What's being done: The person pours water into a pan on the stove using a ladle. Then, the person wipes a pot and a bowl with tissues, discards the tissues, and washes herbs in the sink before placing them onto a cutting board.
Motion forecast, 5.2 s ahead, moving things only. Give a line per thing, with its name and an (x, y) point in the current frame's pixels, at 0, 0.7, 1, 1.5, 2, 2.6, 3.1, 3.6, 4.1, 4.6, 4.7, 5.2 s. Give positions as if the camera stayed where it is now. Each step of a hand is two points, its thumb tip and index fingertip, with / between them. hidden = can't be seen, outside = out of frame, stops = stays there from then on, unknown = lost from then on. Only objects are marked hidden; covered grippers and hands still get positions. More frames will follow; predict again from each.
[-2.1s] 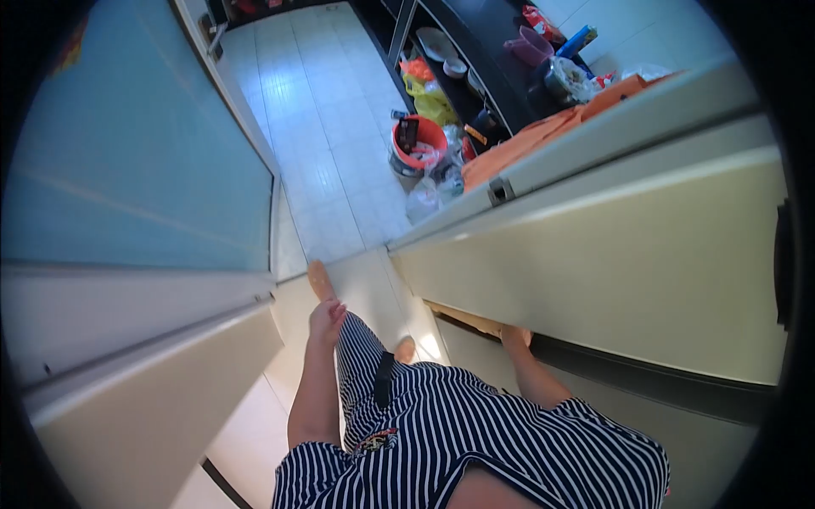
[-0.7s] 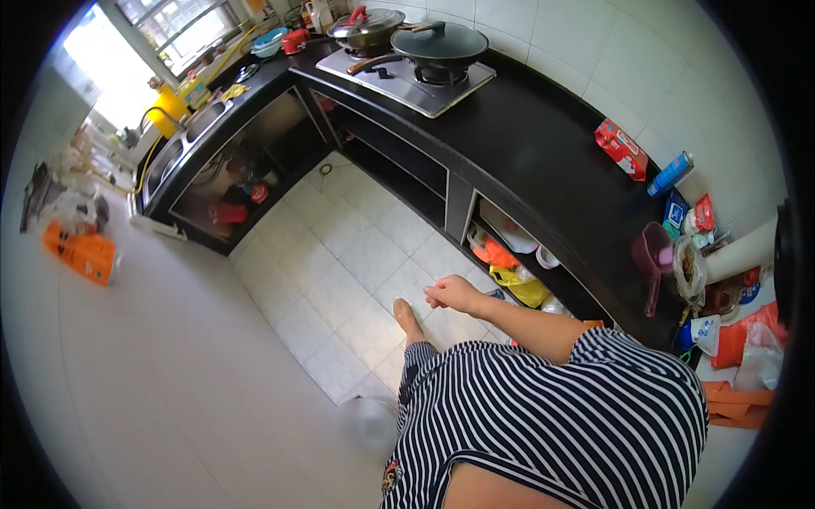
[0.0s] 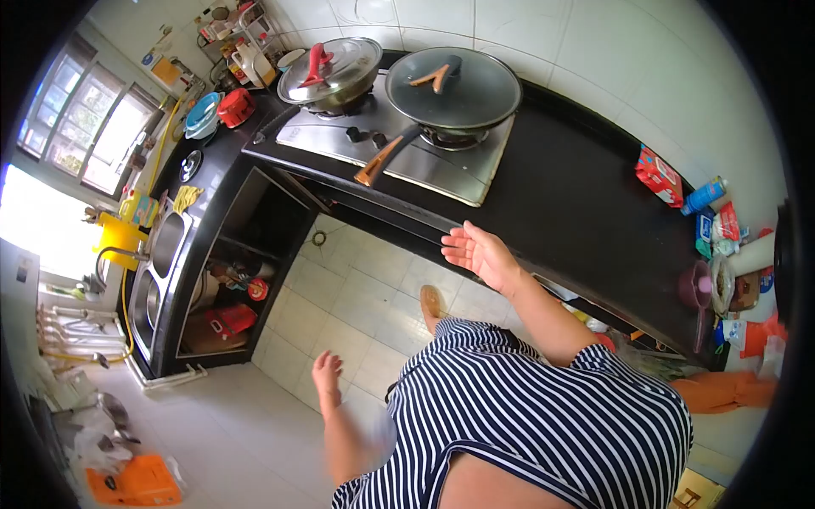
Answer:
black wok with glass lid: (452, 92) (452, 92) (451, 87) (457, 88) (444, 98) (309, 223) (270, 244) (282, 229) (275, 219) (280, 214) stops
left hand: (330, 357)/(330, 351) (330, 181)/(344, 185) (389, 126)/(403, 138) (410, 130)/(408, 137) (385, 172)/(370, 176) (262, 321)/(261, 321) (266, 294)/(264, 295) (284, 258)/(283, 260) (284, 245)/(283, 248) (291, 226)/(289, 230) (292, 221)/(290, 225) (294, 216)/(295, 220)
right hand: (469, 221)/(453, 233) (439, 84)/(460, 91) (418, 64)/(456, 57) (426, 70)/(459, 58) (398, 85)/(432, 68) (252, 246)/(281, 212) (256, 248)/(269, 227) (277, 227)/(284, 214) (267, 220)/(271, 210) (315, 267)/(323, 255) (316, 264)/(324, 255) (317, 257)/(323, 249)

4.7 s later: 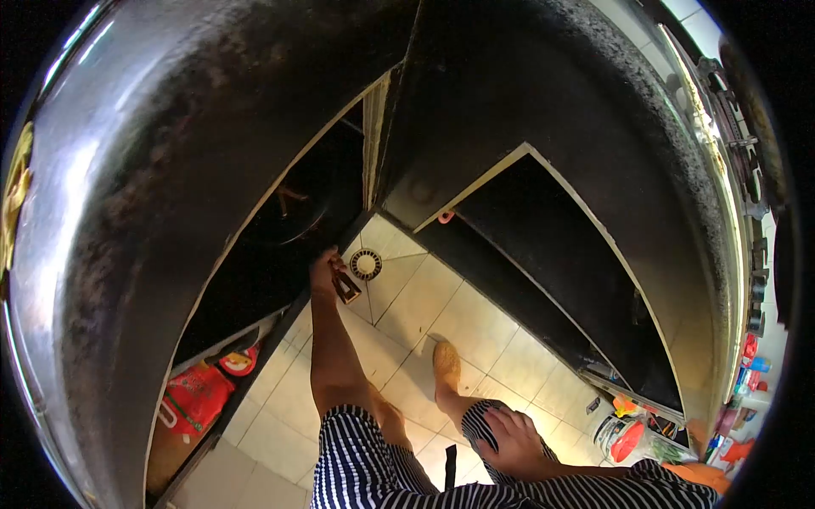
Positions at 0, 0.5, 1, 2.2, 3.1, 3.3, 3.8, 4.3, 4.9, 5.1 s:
black stove knob: (751, 311) (751, 311) (751, 311) (751, 311) (751, 311) (751, 311) (751, 311) (752, 305) (743, 294) (743, 293)
left hand: (335, 247)/(330, 255) (335, 228)/(335, 237) (387, 360)/(376, 351) outside (600, 397)/(579, 382) (737, 353)/(726, 345) (771, 309)/(774, 306) (761, 308)/(761, 305) (751, 301)/(752, 297) (750, 302)/(750, 297)
right hand: (481, 441)/(491, 414) (488, 428)/(494, 401) (481, 461)/(484, 440) unknown

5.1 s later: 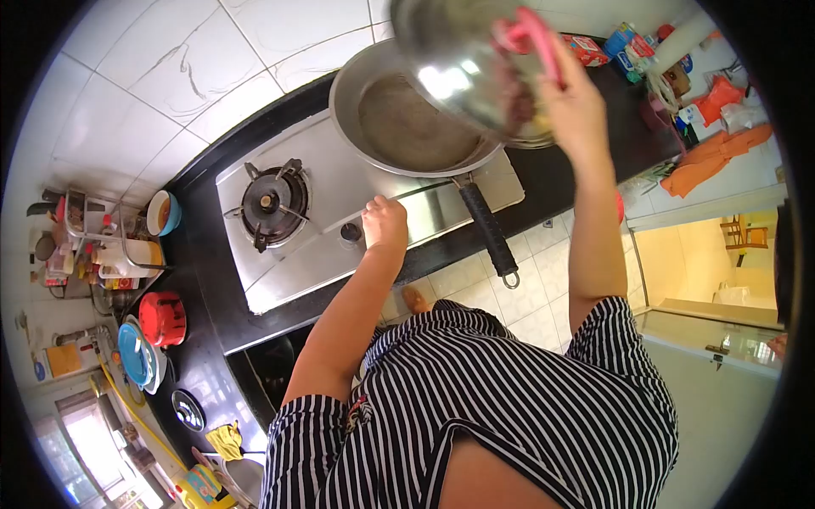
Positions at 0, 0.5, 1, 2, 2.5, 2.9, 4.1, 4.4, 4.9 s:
steel lid with red handle: (478, 66) (566, 162) (557, 151) (562, 162) stops
left hand: (390, 217)/(388, 213) (402, 220)/(390, 215) (409, 220)/(391, 221) (395, 234)/(378, 212) (310, 504)/outside outside outside outside unknown
right hand: (542, 77)/(553, 39) (584, 166)/(597, 148) (578, 158)/(584, 150) (533, 295)/(532, 288) (424, 315)/(422, 311) (351, 372)/(351, 368) (323, 399)/(324, 393) (325, 365)/(331, 359) unknown

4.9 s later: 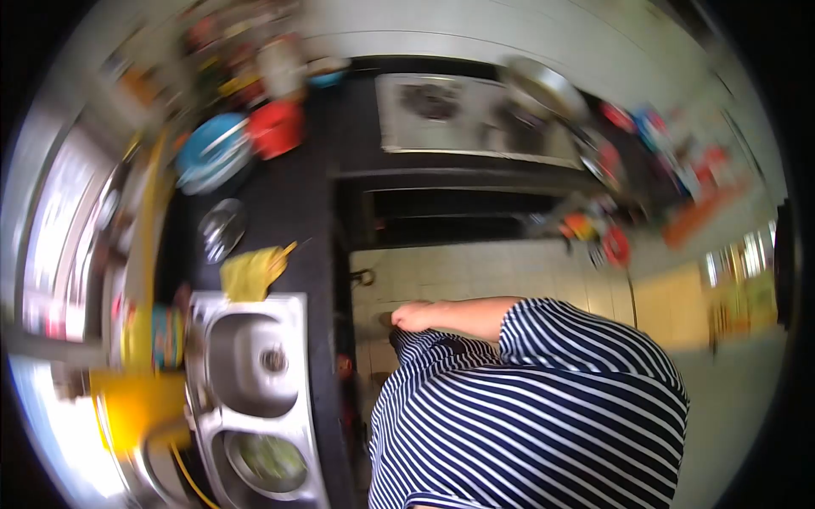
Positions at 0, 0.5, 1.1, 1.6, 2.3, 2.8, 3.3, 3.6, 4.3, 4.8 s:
pink plastic ladle: hidden (658, 157) (658, 157) (658, 157) (658, 157) (661, 149) (640, 94) (597, 70) (565, 57) (420, 119)

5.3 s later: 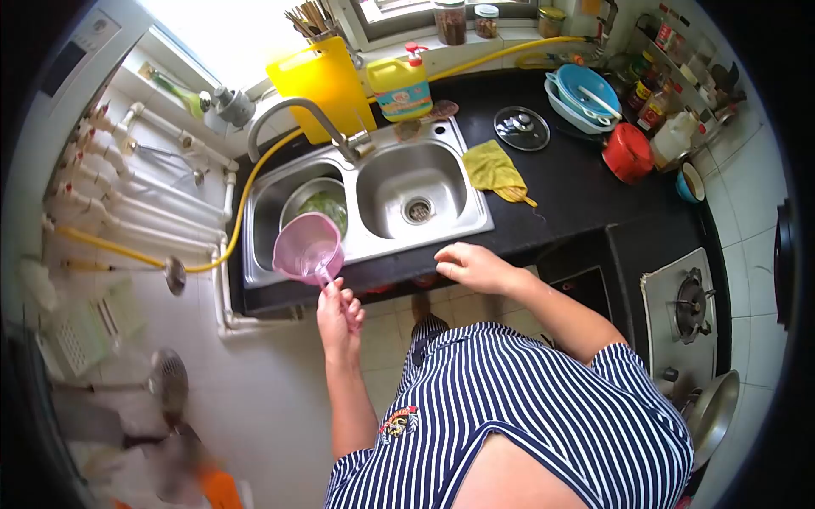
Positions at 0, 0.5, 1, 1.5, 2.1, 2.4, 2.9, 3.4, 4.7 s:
pink plastic ladle: (308, 248) (260, 158) (258, 138) (285, 142) (278, 134) (269, 137) (261, 144) (258, 147) (285, 152)
left hand: (331, 284)/(340, 281) (279, 197)/(278, 207) (277, 184)/(278, 188) (290, 189)/(290, 192) (293, 177)/(292, 181) (289, 179)/(289, 183) (282, 187)/(282, 191) (277, 192)/(277, 196) (284, 201)/(284, 204)
right hand: (440, 268)/(439, 258) (359, 137)/(347, 123) (373, 142)/(360, 126) (427, 218)/(421, 206) (429, 213)/(422, 202) (426, 214)/(419, 207) (425, 218)/(420, 213) (428, 220)/(422, 215) (432, 216)/(428, 215)

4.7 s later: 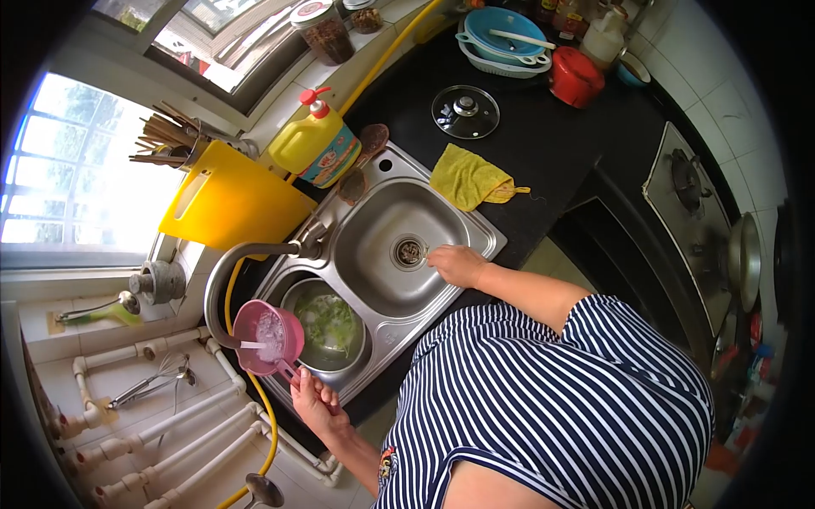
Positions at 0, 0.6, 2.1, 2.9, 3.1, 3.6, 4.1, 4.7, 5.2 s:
pink plastic ladle: (267, 337) (266, 338) (249, 339) (250, 346) (252, 346) (250, 348) (270, 344) (503, 259) (694, 212)
left hand: (302, 370)/(304, 372) (306, 369)/(307, 371) (294, 369)/(294, 366) (296, 374)/(296, 373) (298, 376)/(297, 373) (296, 382)/(296, 378) (318, 385)/(315, 383) (520, 329)/(513, 324) (684, 248)/(682, 245)
right hand: (438, 264)/(433, 264) (439, 266)/(432, 266) (312, 222)/(294, 199) (292, 226)/(289, 197) (292, 229)/(289, 196) (292, 228)/(288, 200) (328, 238)/(318, 207) (614, 314)/(609, 303) (636, 357)/(633, 349)

